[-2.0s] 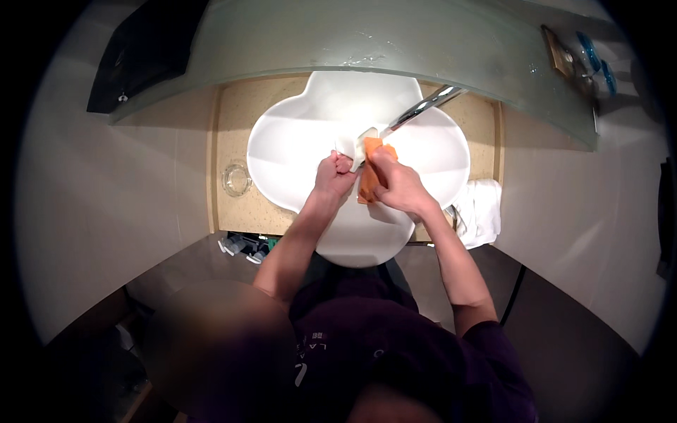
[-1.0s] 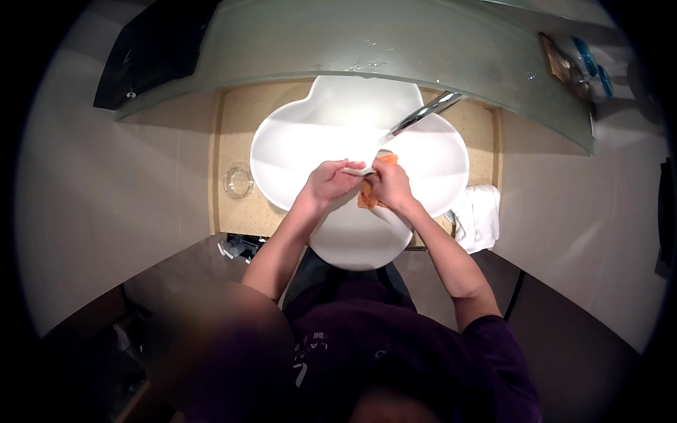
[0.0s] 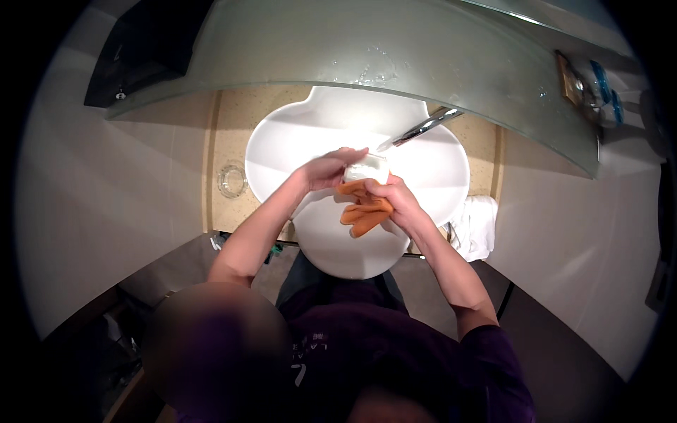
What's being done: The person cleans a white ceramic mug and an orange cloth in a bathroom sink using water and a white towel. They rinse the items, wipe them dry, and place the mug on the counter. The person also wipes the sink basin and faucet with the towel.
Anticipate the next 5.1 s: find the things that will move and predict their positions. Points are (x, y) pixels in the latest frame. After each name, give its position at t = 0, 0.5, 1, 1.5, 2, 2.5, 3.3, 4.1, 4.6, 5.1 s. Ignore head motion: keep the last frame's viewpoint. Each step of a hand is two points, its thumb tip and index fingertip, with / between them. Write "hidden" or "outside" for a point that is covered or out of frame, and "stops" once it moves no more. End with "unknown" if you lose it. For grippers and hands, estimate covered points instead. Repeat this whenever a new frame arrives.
white ceramic mug: (367, 168) (370, 171) (364, 173) (364, 178) (374, 154) (381, 152) (323, 163) (353, 165) (378, 165) (395, 150)
orange cloth: (365, 207) (376, 204) (394, 159) (381, 196) (408, 192) (403, 198) (390, 173) (403, 193) (415, 199) (410, 197)
left hand: (365, 150)/(373, 162) (371, 174)/(373, 156) (364, 146)/(375, 170) (375, 150)/(376, 172) (367, 131)/(390, 151) (380, 126)/(406, 155) (334, 171)/(309, 143) (346, 145)/(375, 156) (376, 154)/(393, 174) (381, 122)/(401, 143)
right hand: (365, 185)/(357, 183) (368, 203)/(359, 181) (381, 178)/(380, 175) (376, 206)/(359, 188) (416, 203)/(414, 172) (413, 210)/(413, 183) (405, 168)/(397, 135) (421, 205)/(417, 177) (430, 203)/(427, 178) (429, 201)/(426, 178)

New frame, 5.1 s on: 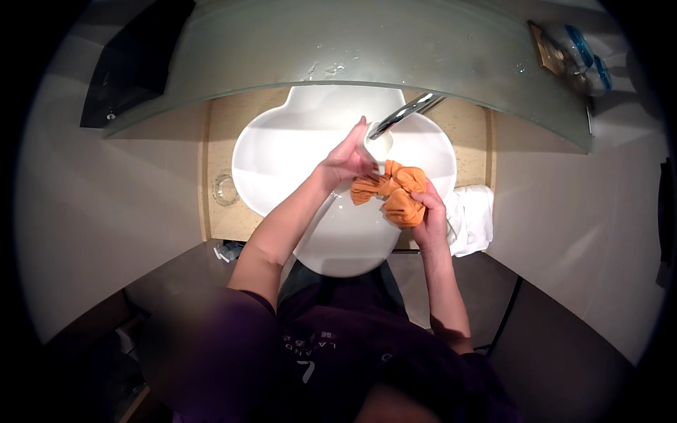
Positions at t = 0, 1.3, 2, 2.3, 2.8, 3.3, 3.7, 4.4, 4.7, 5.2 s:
white ceramic mug: (379, 145) (372, 154) (348, 150) (359, 139) (355, 136) (310, 143) (274, 167) (276, 176) (281, 167) (297, 175)
orange cloth: (396, 190) (397, 194) (394, 189) (393, 190) (393, 188) (367, 170) (385, 162) (292, 139) (351, 222) (334, 102)
left hand: (361, 119)/(384, 138) (365, 135)/(382, 144) (345, 138)/(370, 153) (357, 133)/(376, 143) (336, 130)/(359, 128) (312, 144)/(296, 129) (274, 164)/(263, 152) (282, 186)/(264, 153) (287, 175)/(269, 143) (300, 180)/(282, 155)
right hand: (415, 193)/(411, 170) (416, 195)/(413, 173) (414, 195)/(412, 172) (414, 194)/(411, 171) (414, 197)/(410, 173) (368, 190)/(369, 160) (381, 162)/(395, 144) (287, 155)/(282, 144) (354, 217)/(346, 211) (344, 103)/(329, 96)

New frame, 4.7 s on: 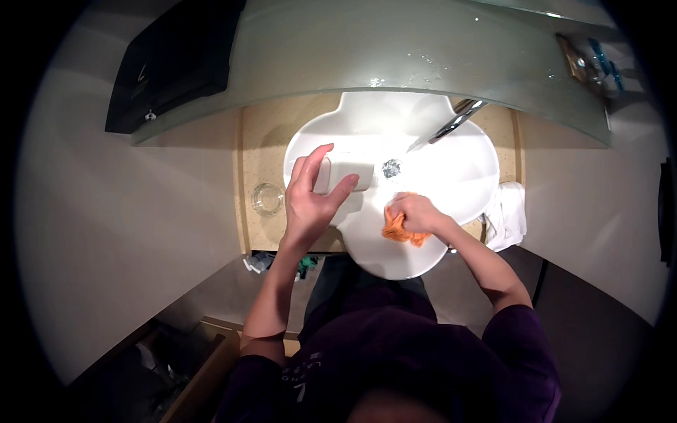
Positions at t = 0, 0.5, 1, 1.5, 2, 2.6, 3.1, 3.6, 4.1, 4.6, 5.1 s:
white ceramic mug: (347, 173) (356, 181) (380, 186) (349, 179) (327, 170) (337, 153) (368, 167) (371, 178) (373, 171) (407, 156) (395, 153)
orange cloth: (401, 225) (383, 108) (438, 125) (388, 191) (374, 148) (364, 181) (418, 178) (400, 150) (420, 172) (393, 211) (393, 211)
left hand: (353, 181)/(332, 149) (361, 185)/(339, 162) (384, 194)/(362, 169) (356, 184)/(332, 160) (338, 176)/(313, 147) (340, 157)/(315, 133) (373, 171)/(351, 147) (374, 179)/(353, 157) (369, 145)/(348, 147) (401, 133)/(405, 143) (381, 137)/(398, 143)
right hand: (404, 220)/(395, 215) (391, 109)/(378, 102) (441, 158)/(437, 136) (392, 189)/(384, 183) (378, 80)/(379, 78) (333, 230)/(329, 233) (454, 180)/(453, 181) (411, 94)/(405, 77) (440, 207)/(440, 202) (470, 235)/(469, 228) (490, 229)/(513, 232)

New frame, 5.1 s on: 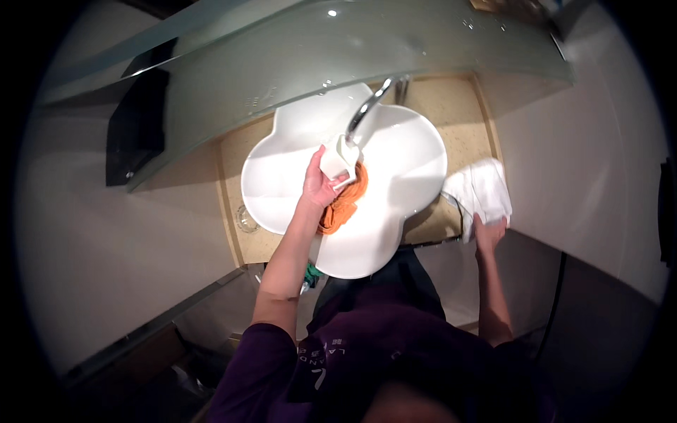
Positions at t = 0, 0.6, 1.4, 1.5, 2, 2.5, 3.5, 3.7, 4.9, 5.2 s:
white ceramic mug: (341, 159) (364, 160) (341, 198) (349, 197) (413, 202) (397, 185) (403, 151) (398, 168) (415, 175) (410, 178)
white towel: (479, 195) (479, 196) (475, 213) (469, 217) (464, 226) (456, 212) (501, 189) (479, 188) (467, 210) (466, 194)
left hand: (323, 147)/(343, 149) (356, 147)/(352, 144) (344, 208)/(332, 173) (355, 209)/(345, 167) (411, 220)/(414, 128) (401, 201)/(391, 142) (413, 149)/(390, 120) (408, 170)/(386, 140) (412, 152)/(411, 152) (411, 141)/(411, 162)
right hand: (476, 215)/(505, 214) (477, 206)/(489, 188) (483, 187)/(486, 151) (466, 190)/(462, 149) (426, 187)/(409, 159) (421, 148)/(424, 107) (549, 160)/(541, 146) (510, 168)/(518, 156) (431, 229)/(400, 189) (408, 218)/(408, 195)

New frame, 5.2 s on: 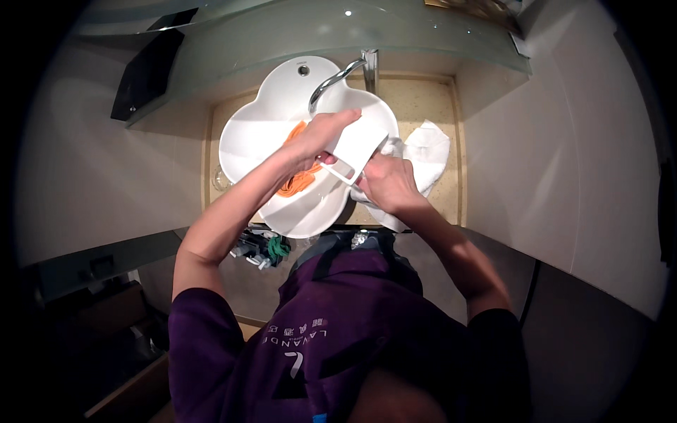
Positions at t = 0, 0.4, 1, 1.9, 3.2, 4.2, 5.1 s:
white ceramic mug: (358, 145) (468, 127) (554, 197) hidden hidden (481, 163) (485, 154)
white towel: (414, 172) (412, 183) (472, 194) (440, 203) (456, 199) (449, 200) (454, 207)
left hand: (359, 109)/(361, 131) (367, 148)/(379, 125) (434, 198)/(439, 196) (468, 176)/(471, 174) (464, 184)/(468, 167) (454, 149)/(467, 156) (485, 157)/(478, 135)
right hand: (352, 182)/(356, 163) (452, 155)/(456, 137) (537, 229)/(545, 214) (454, 219)/(446, 202) (465, 197)/(463, 183) (492, 175)/(478, 162) (494, 171)/(477, 153)

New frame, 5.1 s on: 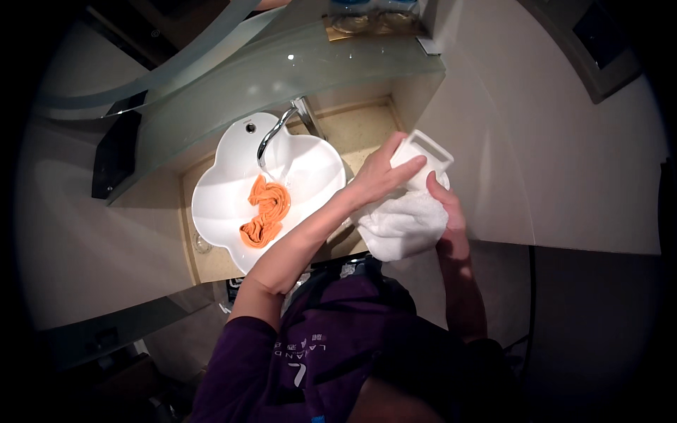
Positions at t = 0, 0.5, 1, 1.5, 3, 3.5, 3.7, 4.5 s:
white ceramic mug: (420, 161) (362, 179) (362, 183) (339, 209) (295, 213) (277, 42) (283, 42) (285, 39)
white towel: (402, 219) (393, 202) (392, 186) (365, 110) (364, 113) (385, 178) (399, 173) (388, 128)
left hand: (420, 164)/(412, 145) (368, 157)/(376, 177) (354, 156)/(373, 168) (306, 185)/(329, 186) (244, 192)/(268, 183) (279, 54)/(254, 27) (287, 55)/(269, 26) (297, 48)/(268, 11)
right hand: (430, 173)/(412, 163) (413, 205)/(393, 176) (388, 187)/(387, 169) (324, 35)/(322, 16) (376, 98)/(373, 87) (418, 179)/(414, 145) (426, 159)/(434, 145) (396, 64)/(387, 46)

